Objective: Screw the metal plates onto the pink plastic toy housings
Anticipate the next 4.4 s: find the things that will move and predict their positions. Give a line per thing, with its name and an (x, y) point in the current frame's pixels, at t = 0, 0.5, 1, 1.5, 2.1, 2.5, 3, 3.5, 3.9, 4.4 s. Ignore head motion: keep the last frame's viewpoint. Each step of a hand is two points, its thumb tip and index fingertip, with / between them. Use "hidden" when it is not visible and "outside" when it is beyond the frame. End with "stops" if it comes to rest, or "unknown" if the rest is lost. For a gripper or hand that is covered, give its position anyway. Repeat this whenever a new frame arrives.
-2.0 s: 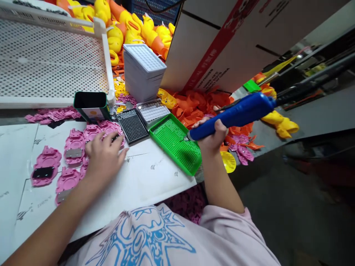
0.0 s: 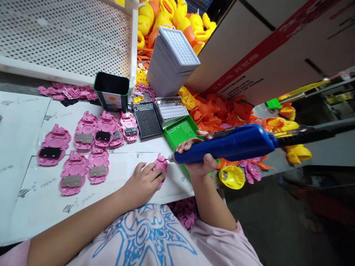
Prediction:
blue electric screwdriver: (225, 146) (223, 157) (250, 116) (240, 110) (250, 110) (251, 144) (234, 156) (232, 172) (228, 168) (290, 142)
left hand: (161, 184)/(165, 177) (160, 182)/(165, 176) (156, 183)/(163, 180) (153, 182)/(164, 177) (156, 179)/(162, 171) (156, 177)/(159, 171) (156, 177)/(159, 172) (157, 178)/(157, 170) (155, 179)/(156, 172) (163, 181)/(169, 173)
right hand: (207, 155)/(199, 139) (196, 169)/(192, 144) (238, 116)/(231, 116) (228, 109)/(223, 114) (239, 109)/(226, 114) (240, 151)/(220, 139) (217, 166)/(203, 154) (206, 181)/(200, 153) (198, 179)/(194, 152) (265, 143)/(250, 136)

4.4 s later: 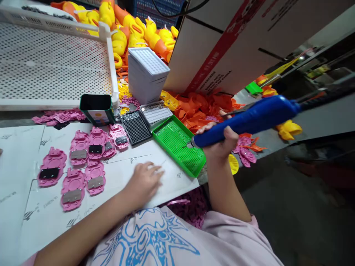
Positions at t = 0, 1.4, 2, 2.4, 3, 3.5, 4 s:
blue electric screwdriver: (246, 121) (206, 102) (216, 134) (207, 139) (196, 143) (230, 113) (212, 103)
left hand: (158, 181)/(163, 173) (148, 183)/(159, 177) (150, 184)/(157, 174) (151, 185)/(157, 174) (152, 185)/(158, 175) (145, 186)/(158, 177) (150, 185)/(156, 173)
right hand: (228, 126)/(219, 124) (196, 104)/(194, 108) (198, 141)/(191, 131) (188, 144)/(186, 131) (174, 153)/(175, 138) (212, 114)/(208, 117) (202, 102)/(198, 109)

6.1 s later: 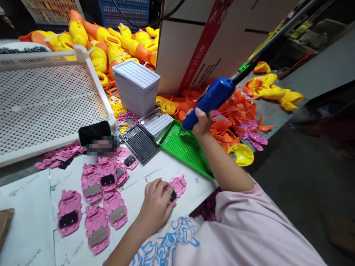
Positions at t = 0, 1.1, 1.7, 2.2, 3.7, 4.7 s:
blue electric screwdriver: (209, 103) (233, 147) (233, 151) (233, 155) (318, 167) (211, 102)
pink toy housing with black plate: (107, 174) (107, 174) (107, 174) (107, 174) (104, 171) (163, 182)
left hand: (171, 201)/(174, 187) (172, 199)/(174, 187) (172, 200)/(174, 186) (172, 200)/(174, 187) (129, 186)/(126, 171) (157, 200)/(168, 190)
right hand: (196, 106)/(193, 112) (220, 160)/(204, 148) (219, 164)/(206, 150) (219, 168)/(203, 151) (292, 173)/(272, 158) (199, 104)/(199, 108)

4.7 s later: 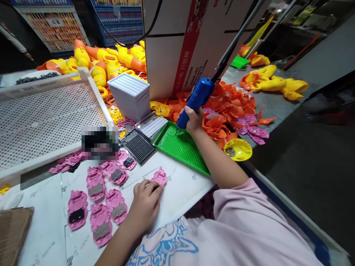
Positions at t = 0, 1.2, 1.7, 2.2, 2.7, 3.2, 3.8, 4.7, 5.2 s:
blue electric screwdriver: (196, 102) (212, 101) (203, 149) (200, 151) (196, 160) (206, 113) (193, 102) (213, 106) (205, 151)
pink toy housing with black plate: (159, 180) (159, 188) (158, 187) (157, 187) (157, 187) (156, 187) (156, 186) (157, 186) (159, 187)
left hand: (154, 197)/(165, 188) (160, 198)/(163, 186) stops
right hand: (185, 105)/(187, 109) (199, 107)/(194, 108) (190, 162)/(183, 151) (187, 161)/(181, 149) (176, 178)/(169, 164) (192, 123)/(189, 123) (183, 105)/(185, 109) (203, 113)/(195, 115) (192, 162)/(184, 151)

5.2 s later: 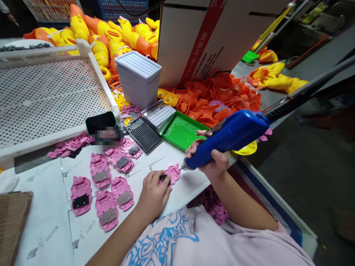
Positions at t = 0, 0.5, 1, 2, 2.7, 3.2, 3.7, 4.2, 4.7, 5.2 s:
blue electric screwdriver: (227, 139) (224, 147) (224, 153) (214, 90) (211, 90) (207, 90) (206, 90) (220, 114) (199, 123) (196, 123)
pink toy housing with gray plate: (120, 160) (120, 160) (120, 160) (119, 159) (155, 168) (167, 170) (167, 170) stops
left hand: (167, 186)/(171, 176) (167, 187)/(170, 177) (168, 189)/(171, 178) (127, 165)/(123, 155) (157, 179)/(163, 169) (167, 185)/(174, 176) (167, 186)/(173, 175) (165, 184)/(171, 174) stops
right hand: (213, 150)/(200, 139) (207, 163)/(195, 146) (203, 170)/(193, 155) (203, 92)/(201, 99) (199, 92)/(198, 98) (195, 93)/(196, 96) (195, 90)/(198, 94) (208, 120)/(193, 110) (184, 137)/(173, 124) (182, 138)/(169, 124)

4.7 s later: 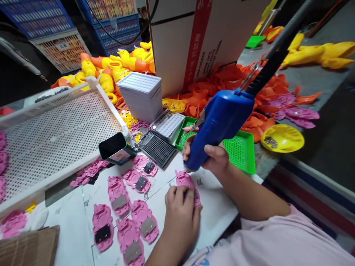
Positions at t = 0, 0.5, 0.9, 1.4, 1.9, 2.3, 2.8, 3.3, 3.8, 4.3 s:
blue electric screwdriver: (219, 127) (214, 127) (210, 139) (235, 76) (217, 87) (215, 88) (234, 80) (229, 89) (225, 91) (222, 91)
pink toy housing with gray plate: (187, 187) (185, 185) (184, 186) (189, 189) (190, 189) (190, 188) (187, 189) (182, 190) stops
right hand: (203, 147)/(186, 133) (200, 149)/(182, 133) (191, 171)/(176, 152) (217, 87)/(212, 86) (203, 92)/(207, 94) (202, 92)/(204, 95) (219, 87)/(215, 94) (215, 92)/(214, 99) (213, 94)/(213, 101) (209, 95)/(209, 102)

